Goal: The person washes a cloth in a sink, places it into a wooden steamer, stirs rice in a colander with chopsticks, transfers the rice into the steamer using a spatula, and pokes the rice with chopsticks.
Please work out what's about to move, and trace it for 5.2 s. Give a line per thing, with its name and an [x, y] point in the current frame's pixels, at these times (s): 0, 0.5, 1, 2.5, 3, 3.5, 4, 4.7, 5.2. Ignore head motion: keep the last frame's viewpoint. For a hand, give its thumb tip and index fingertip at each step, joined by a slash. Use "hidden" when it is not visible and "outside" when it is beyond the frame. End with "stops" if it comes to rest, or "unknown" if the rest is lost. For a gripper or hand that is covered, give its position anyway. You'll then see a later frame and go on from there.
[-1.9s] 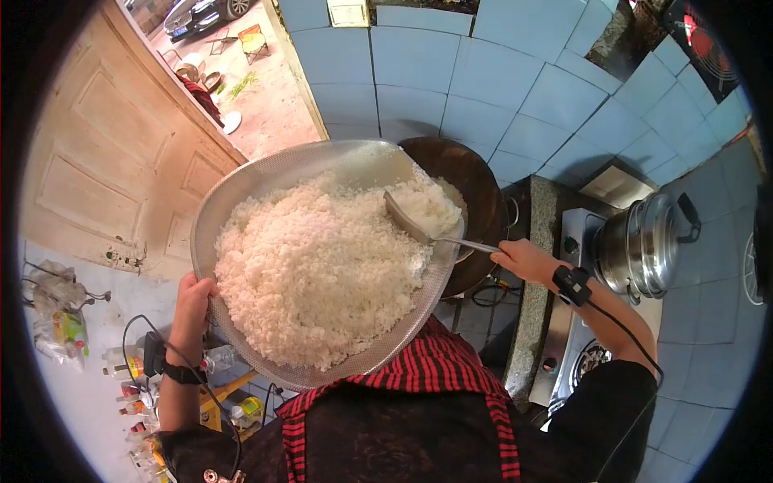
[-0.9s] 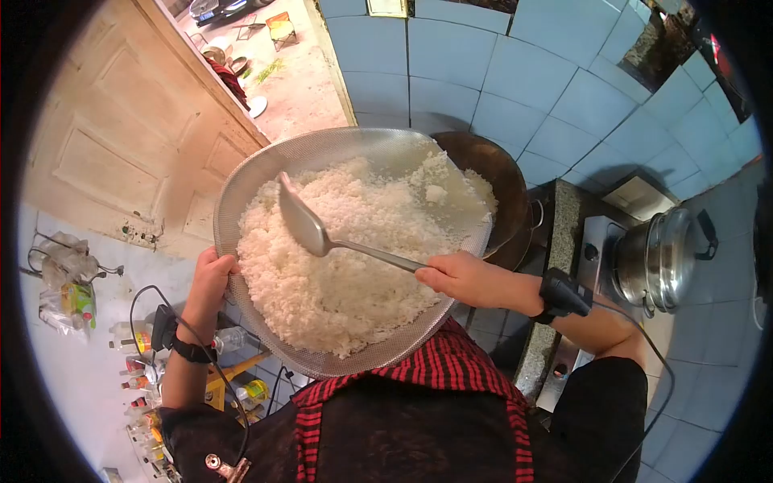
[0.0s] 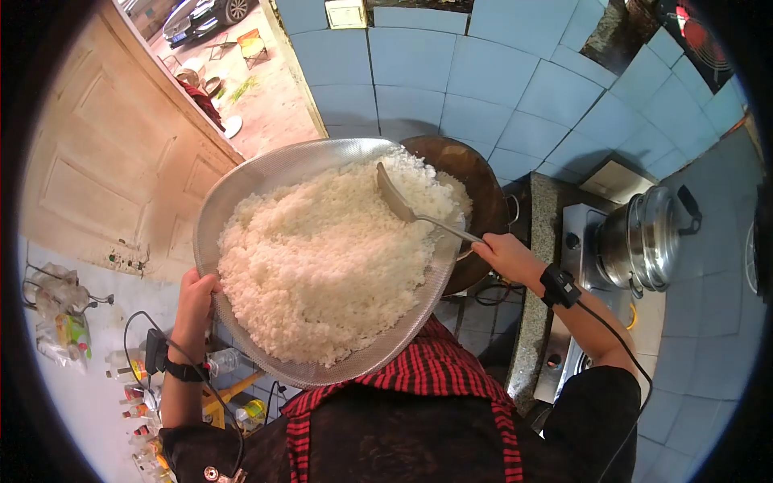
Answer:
metal mesh colander: [327, 260] [327, 259] [326, 259] hidden [322, 257] [315, 255] [317, 247] stops
long-handled metal spatula: [441, 225] [467, 212] [356, 212] [441, 246] [467, 215] [359, 244] [379, 263] [451, 217] [394, 212]
right hand: [476, 244]/[489, 253] [498, 237]/[511, 244] [399, 236]/[413, 250] [480, 259]/[493, 264] [502, 232]/[514, 236] [413, 274]/[422, 284] [428, 275]/[442, 274] [485, 238]/[501, 246] [430, 243]/[439, 253]

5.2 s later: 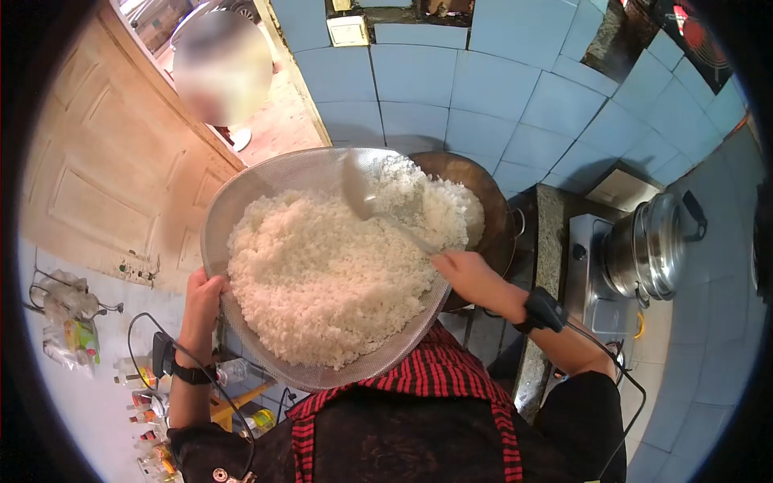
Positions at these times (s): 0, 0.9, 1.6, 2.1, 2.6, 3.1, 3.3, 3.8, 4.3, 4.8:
metal mesh colander: [331, 266] [330, 265] [324, 266] [313, 268] stops
long-handled metal spatula: [401, 229] [438, 272] [474, 216] [346, 246] [361, 247] [426, 237] [440, 240] [471, 227] [415, 202] [468, 212]
left hand: [221, 281]/[230, 276] [220, 289]/[224, 288] [220, 301]/[227, 294] [219, 294]/[226, 289] [219, 289]/[226, 283] [218, 289]/[226, 284] [217, 285]/[224, 279] [213, 286]/[222, 279] [211, 290]/[220, 276] [210, 294]/[218, 283]
right hand: [436, 259]/[445, 269] [478, 283]/[489, 290] [508, 229]/[521, 235] [392, 272]/[406, 282] [398, 270]/[416, 280] [460, 258]/[472, 269] [472, 263]/[483, 273] [494, 253]/[504, 269] [429, 215]/[437, 241] [492, 238]/[503, 258]

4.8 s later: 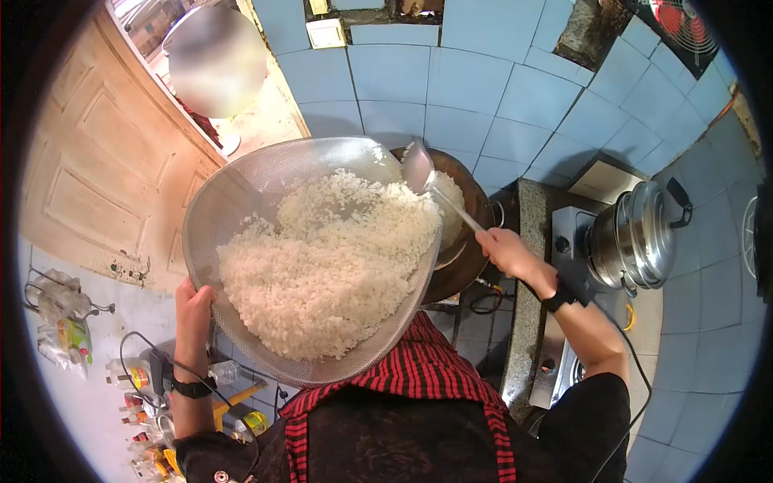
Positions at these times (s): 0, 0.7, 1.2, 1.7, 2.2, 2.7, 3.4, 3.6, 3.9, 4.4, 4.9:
long-handled metal spatula: [455, 208] [450, 229] [341, 241] [347, 259] [407, 229] [450, 227] [391, 197] [418, 202] [477, 220] [401, 274] [430, 292]
left hand: [208, 291]/[216, 280] [209, 301]/[215, 287] [207, 288]/[213, 277] [204, 282]/[212, 273] [205, 277]/[211, 268] [202, 279]/[208, 267] [211, 252]/[220, 245] [214, 244]/[220, 244] [214, 242]/[220, 240] [217, 250]/[223, 248] [214, 291]/[218, 286]
right hand: [478, 232]/[489, 252] [480, 248]/[494, 253] [384, 268]/[396, 283] [384, 275]/[402, 277] [439, 248]/[456, 256] [474, 251]/[488, 262] [417, 212]/[432, 213] [443, 213]/[459, 214] [502, 233]/[519, 233] [443, 300]/[456, 296] [460, 303]/[479, 301]

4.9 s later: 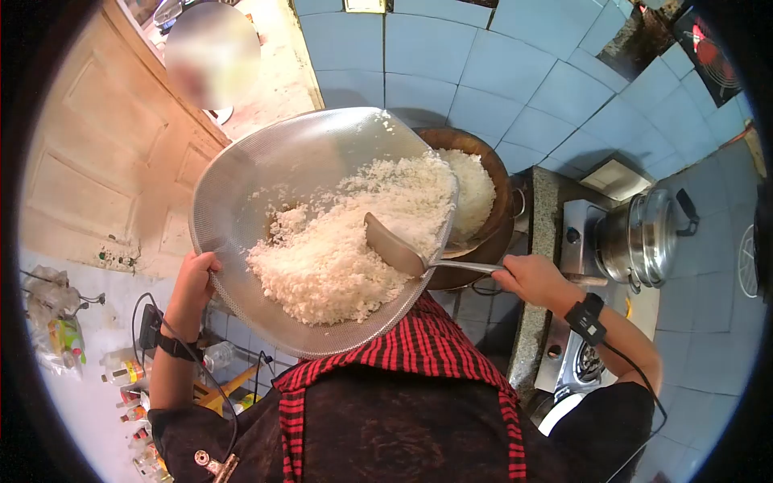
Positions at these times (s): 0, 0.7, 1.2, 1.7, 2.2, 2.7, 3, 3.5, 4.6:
long-handled metal spatula: [464, 264] [486, 223] [497, 217] [417, 288] [452, 255] [480, 248] [499, 235] [427, 239] [467, 193]
left hand: [216, 262]/[220, 255] [210, 259]/[216, 251] [211, 237]/[214, 240] [218, 237]/[219, 237] [216, 238]/[220, 234] [207, 236]/[210, 234] [210, 233]/[214, 231] [207, 227]/[214, 222] [212, 208]/[220, 200]
right hand: [497, 277]/[514, 275] [510, 235]/[524, 234] [530, 242]/[542, 249] [445, 295]/[461, 286] [474, 263]/[491, 257] [500, 258]/[515, 255] [522, 252]/[534, 253] [460, 260]/[473, 264] [487, 216]/[504, 229]

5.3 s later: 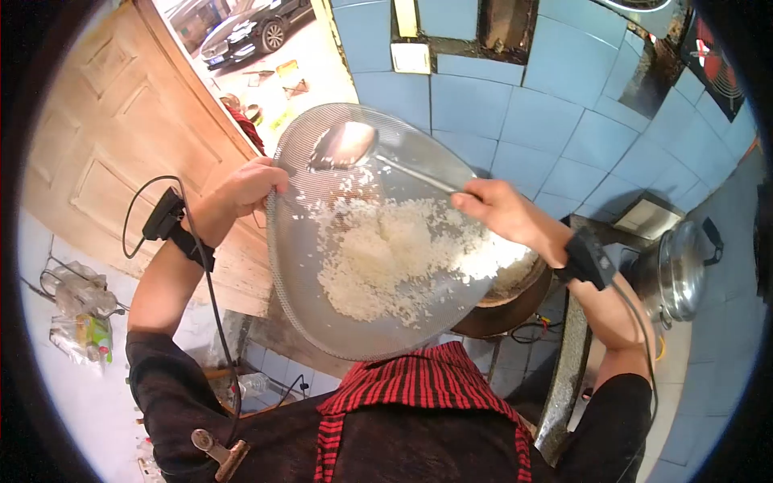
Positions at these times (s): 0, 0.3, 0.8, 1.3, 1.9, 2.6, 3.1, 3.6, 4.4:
metal mesh colander: [374, 231] [366, 229] [368, 228] [364, 228] [374, 239] [381, 240] [376, 240] [379, 239] [382, 215]
long-handled metal spatula: [417, 175] [481, 195] [495, 198] [425, 226] [487, 225] [499, 259] [528, 257] [522, 281] [473, 258]
left hand: [284, 184]/[290, 181] [279, 186]/[287, 184] [277, 194]/[290, 187] [278, 192]/[290, 187] [273, 190]/[276, 186] [277, 179]/[279, 175] [274, 183]/[275, 184] [277, 198]/[285, 194] [269, 183]/[290, 120]
right hand: [458, 198]/[472, 210] [512, 206]/[525, 208] [522, 210]/[537, 218] [462, 236]/[482, 240] [513, 239]/[529, 245] [529, 276]/[539, 281] [547, 269]/[558, 267] [548, 295]/[559, 297] [512, 269]/[533, 288]

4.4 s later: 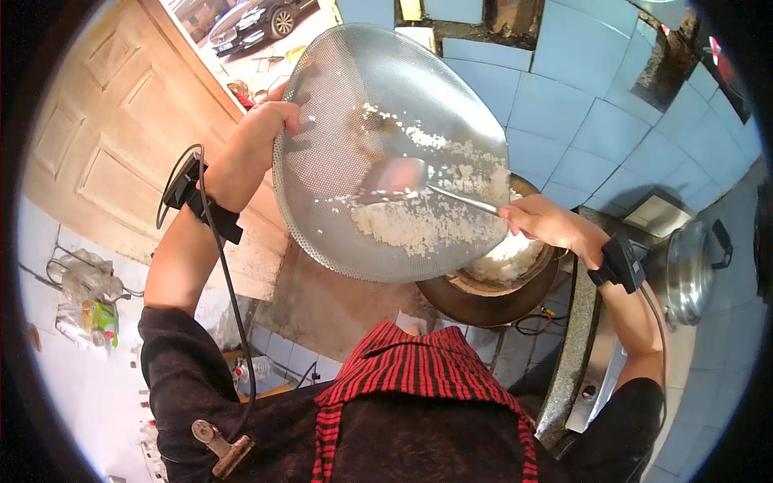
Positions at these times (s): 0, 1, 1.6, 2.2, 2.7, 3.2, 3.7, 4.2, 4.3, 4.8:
metal mesh colander: [386, 157] [420, 149] [424, 147] [413, 116] [449, 107] [459, 113] [464, 115] [460, 121] [450, 120] [466, 130]
long-handled metal spatula: [466, 200] [539, 189] [540, 203] [539, 219] [524, 201] [547, 207] [525, 156] [534, 141] [534, 179] [561, 183]
left hand: [295, 122]/[315, 79] [328, 101]/[342, 58] [339, 100]/[347, 49] [334, 48]/[349, 7] [380, 27]/outside [386, 26]/outside [371, 32]/outside [362, 42]/outside [352, 39]/outside [380, 43]/outside
right hand: [501, 211]/[523, 234] [563, 214]/[575, 230] [572, 239]/[578, 246] [569, 239]/[580, 246] [555, 213]/[564, 237] [579, 220]/[587, 234] [557, 179]/[558, 205] [564, 169]/[564, 195] [563, 203]/[565, 225] [583, 213]/[582, 224]

